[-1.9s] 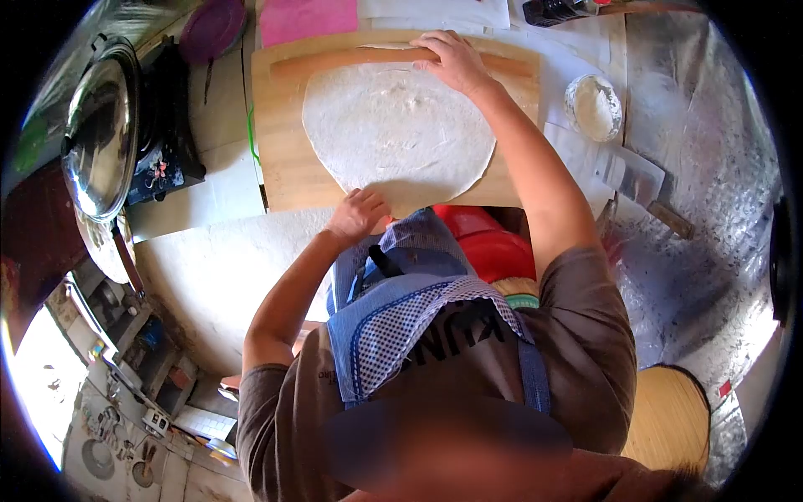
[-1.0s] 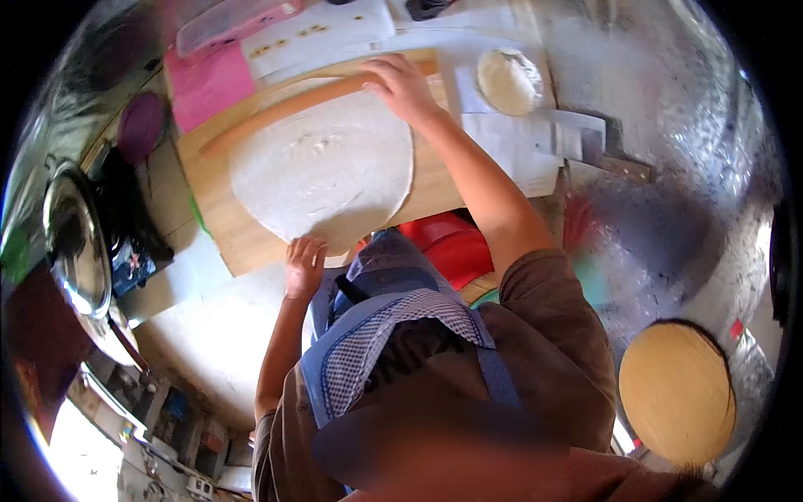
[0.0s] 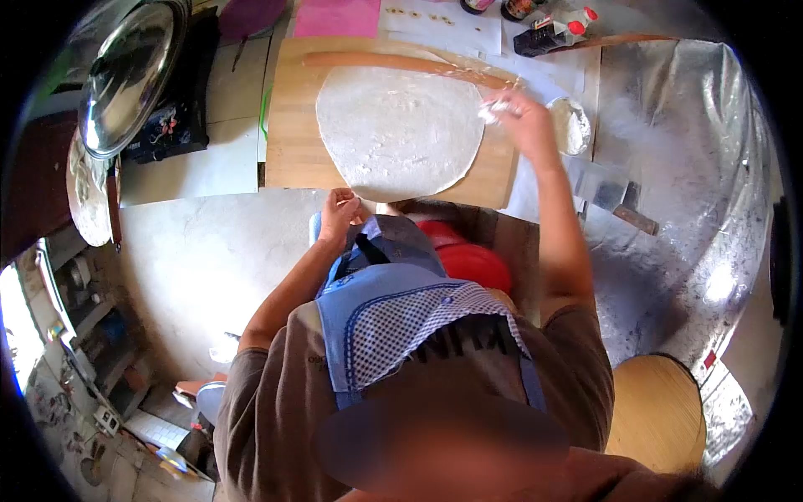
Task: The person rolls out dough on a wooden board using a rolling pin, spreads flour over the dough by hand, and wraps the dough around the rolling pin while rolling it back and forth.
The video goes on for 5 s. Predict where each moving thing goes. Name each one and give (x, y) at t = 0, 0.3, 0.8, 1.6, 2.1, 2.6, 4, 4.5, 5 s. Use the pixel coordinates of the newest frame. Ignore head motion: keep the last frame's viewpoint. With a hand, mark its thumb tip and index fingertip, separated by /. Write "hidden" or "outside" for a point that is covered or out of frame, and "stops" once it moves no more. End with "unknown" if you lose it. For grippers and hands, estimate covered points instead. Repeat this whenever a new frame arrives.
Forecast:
long wooden rolling pin: (412, 64) (412, 64) (412, 64) (412, 64) (412, 64) (412, 64) (409, 152) (409, 154) (407, 168)
round sheet of dough: (399, 129) (397, 130) (396, 130) (391, 133) (395, 134) (401, 128) (404, 104) (403, 105) (402, 111)
left hand: (356, 200)/(351, 193) (356, 198)/(353, 192) (360, 202)/(362, 192) (356, 205)/(355, 198) (357, 202)/(362, 195) (361, 195)/(367, 198) (383, 157)/(389, 163) (380, 165)/(384, 144) (383, 178)/(388, 156)
right hand: (485, 104)/(481, 92) (461, 86)/(456, 74) (529, 122)/(516, 110) (405, 116)/(426, 94) (421, 164)/(444, 138) (319, 137)/(320, 105) (410, 173)/(403, 153) (411, 165)/(406, 143) (406, 170)/(401, 155)

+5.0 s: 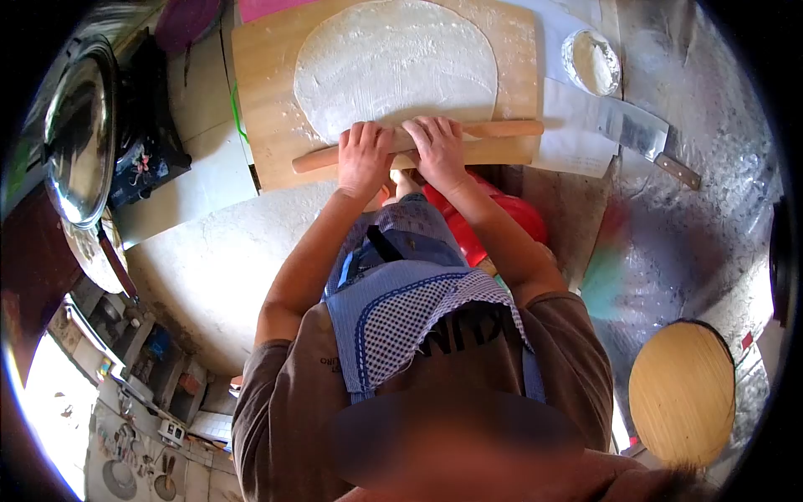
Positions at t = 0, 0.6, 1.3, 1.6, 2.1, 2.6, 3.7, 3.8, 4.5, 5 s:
long wooden rolling pin: (417, 137) (414, 130) (399, 122) (396, 122) (406, 124) (400, 118) (401, 87) (398, 62) (402, 101) (400, 92)
round sheet of dough: (395, 73) (392, 70) (387, 67) (380, 65) (385, 60) (383, 65) (390, 53) (386, 40) (397, 87) (394, 83)
left hand: (391, 155)/(391, 129) (385, 143)/(383, 118) (368, 139)/(371, 116) (367, 140)/(370, 114) (368, 145)/(372, 121) (367, 137)/(370, 110) (347, 88)/(331, 56) (325, 35)/(306, 11) (354, 86)/(330, 49) (340, 74)/(321, 39)
right hand: (415, 142)/(406, 125) (401, 151)/(398, 119) (361, 95)/(328, 76) (406, 51)/(396, 11) (274, 120)/(252, 87) (428, 52)/(419, 17) (430, 76)/(429, 42) (428, 22)/outside (430, 74)/(446, 37) (441, 61)/(459, 32)

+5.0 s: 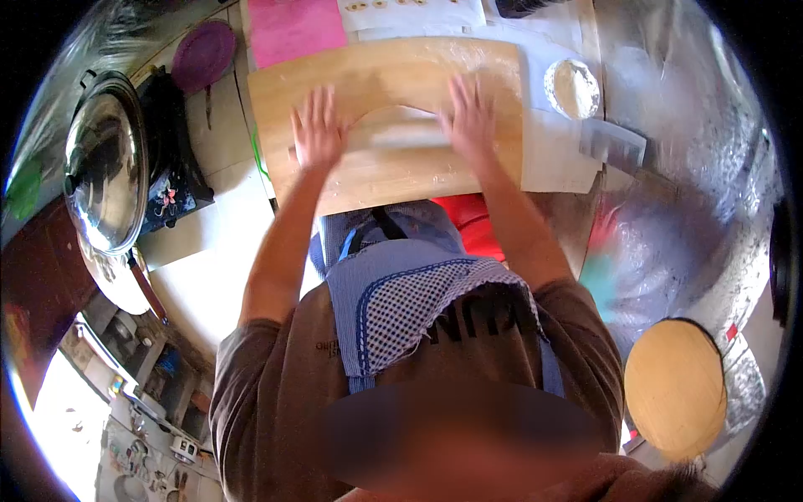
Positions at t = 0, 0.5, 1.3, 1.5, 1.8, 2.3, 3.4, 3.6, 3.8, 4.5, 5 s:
long wooden rolling pin: (401, 133) (406, 154) (401, 103) (405, 135) (399, 89) (411, 176) (404, 115) (407, 140) (403, 105) (399, 96) (409, 159)
round sheet of dough: (397, 128) (398, 139) (391, 83) (393, 99) (389, 77) (402, 155) (394, 91) (395, 104) (393, 88) (392, 83) (400, 147)
left hand: (349, 120)/(331, 88) (383, 184)/(367, 146) unknown
right hand: (436, 106)/(451, 78) (421, 180)/(427, 142) (417, 75)/(427, 46) (433, 135)/(437, 106) (437, 47)/(450, 21) (443, 187)/(446, 159) (446, 134)/(455, 98) (421, 152)/(427, 115) (412, 78)/(428, 48) (437, 103)/(435, 72) (431, 148)/(443, 109)

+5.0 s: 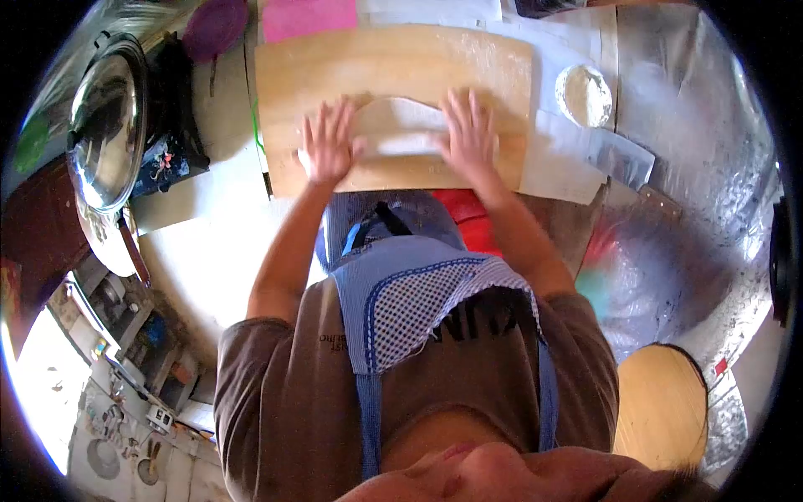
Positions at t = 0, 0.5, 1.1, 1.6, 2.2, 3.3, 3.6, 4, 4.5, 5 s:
long wooden rolling pin: (405, 146) (405, 154) (401, 124) (399, 128) (402, 130) (397, 93) (397, 170) (398, 93) (396, 76) (395, 127)
round sheet of dough: (398, 132) (397, 138) (397, 118) (396, 117) (390, 123) (392, 93) (393, 170) (394, 93) (391, 76) (391, 124)
left hand: (365, 140)/(351, 104) (358, 149)/(340, 116) (358, 122)/(344, 86) (333, 138)/(335, 116) (367, 112)/(350, 80) (348, 108)/(344, 81) (358, 191)/(347, 157) (353, 95)/(336, 60) (347, 42)/(323, 14) (347, 154)/(335, 120)
right hand: (430, 137)/(446, 98) (434, 149)/(445, 117) (443, 111)/(452, 80) (455, 141)/(457, 116) (402, 116)/(405, 84) (437, 107)/(442, 75) (431, 187)/(440, 157) (437, 99)/(450, 66) (439, 36)/(453, 12) (431, 156)/(437, 119)

